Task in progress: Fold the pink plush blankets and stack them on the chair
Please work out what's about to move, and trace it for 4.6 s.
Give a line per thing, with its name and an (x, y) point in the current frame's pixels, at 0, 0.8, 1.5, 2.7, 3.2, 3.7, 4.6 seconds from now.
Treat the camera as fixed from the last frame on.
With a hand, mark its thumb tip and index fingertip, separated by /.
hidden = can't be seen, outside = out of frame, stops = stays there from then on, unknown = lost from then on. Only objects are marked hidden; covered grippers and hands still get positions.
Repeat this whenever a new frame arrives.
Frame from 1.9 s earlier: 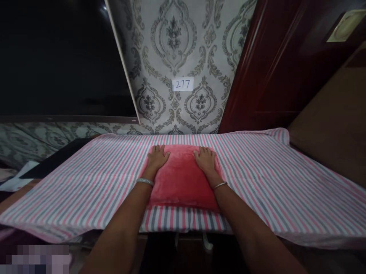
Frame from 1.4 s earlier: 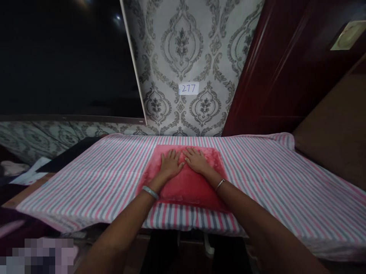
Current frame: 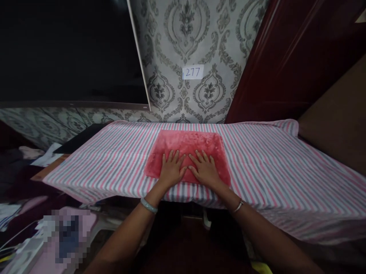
left hand: (185, 168)/(185, 155) (184, 166)/(184, 155) (154, 162)/(150, 168) (162, 136)/(161, 136) (165, 128)/(163, 125) (164, 132)/(161, 129) unknown
right hand: (189, 167)/(190, 155) (192, 166)/(191, 156) (224, 170)/(226, 163) (220, 145)/(220, 141) (214, 136)/(217, 129) (218, 142)/(223, 135) (229, 180)/(226, 176)

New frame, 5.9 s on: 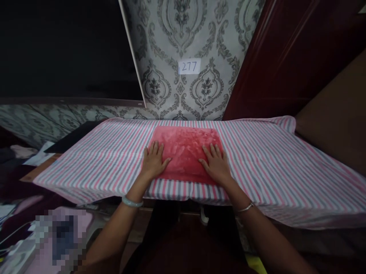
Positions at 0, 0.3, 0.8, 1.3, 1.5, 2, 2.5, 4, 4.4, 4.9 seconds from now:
left hand: (170, 157)/(163, 144) (168, 162)/(160, 148) (166, 160)/(160, 147) (180, 130)/(175, 124) (178, 134)/(173, 129) (178, 134)/(174, 130) (179, 137)/(175, 130) (180, 165)/(173, 150) (179, 165)/(173, 150) (167, 166)/(163, 154)
right hand: (201, 157)/(203, 146) (201, 162)/(204, 151) (203, 159)/(204, 150) (194, 129)/(197, 125) (194, 133)/(197, 131) (195, 134)/(198, 132) (192, 135)/(195, 129) (187, 165)/(191, 152) (186, 166)/(190, 152) (201, 173)/(202, 158)

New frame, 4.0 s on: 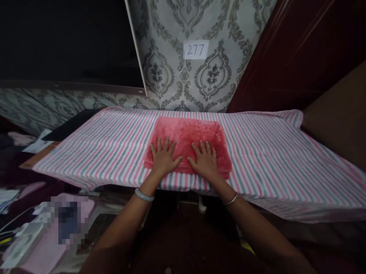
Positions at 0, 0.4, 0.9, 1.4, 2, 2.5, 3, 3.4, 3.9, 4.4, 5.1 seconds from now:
pink plush blanket: (188, 145) (188, 145) (188, 145) (188, 144) (199, 120) (193, 151) stops
left hand: (181, 157)/(174, 142) (180, 157)/(174, 142) (168, 157)/(164, 145) (152, 164)/(157, 150) (136, 105)/(136, 91) (161, 112)/(159, 111) (182, 132)/(178, 124) (182, 132)/(178, 124) (185, 133)/(180, 122) (188, 150)/(184, 136) unknown
right hand: (188, 157)/(193, 144) (187, 158)/(192, 144) (202, 165)/(204, 151) (220, 173)/(213, 156) (262, 108)/(260, 91) (226, 115)/(226, 111) (201, 130)/(202, 126) (201, 131)/(203, 126) (201, 132)/(202, 123) (195, 146)/(194, 137) (201, 166)/(202, 154)

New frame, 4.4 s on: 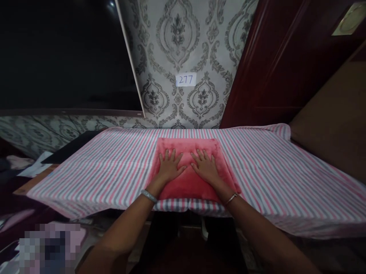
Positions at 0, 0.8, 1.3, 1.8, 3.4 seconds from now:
pink plush blanket: (191, 167) (191, 167) (191, 167) (188, 167) (202, 166)
right hand: (192, 163)/(191, 154) (199, 184)/(199, 170) (208, 180)/(206, 168) (226, 160)/(226, 158) (231, 175)/(227, 183)

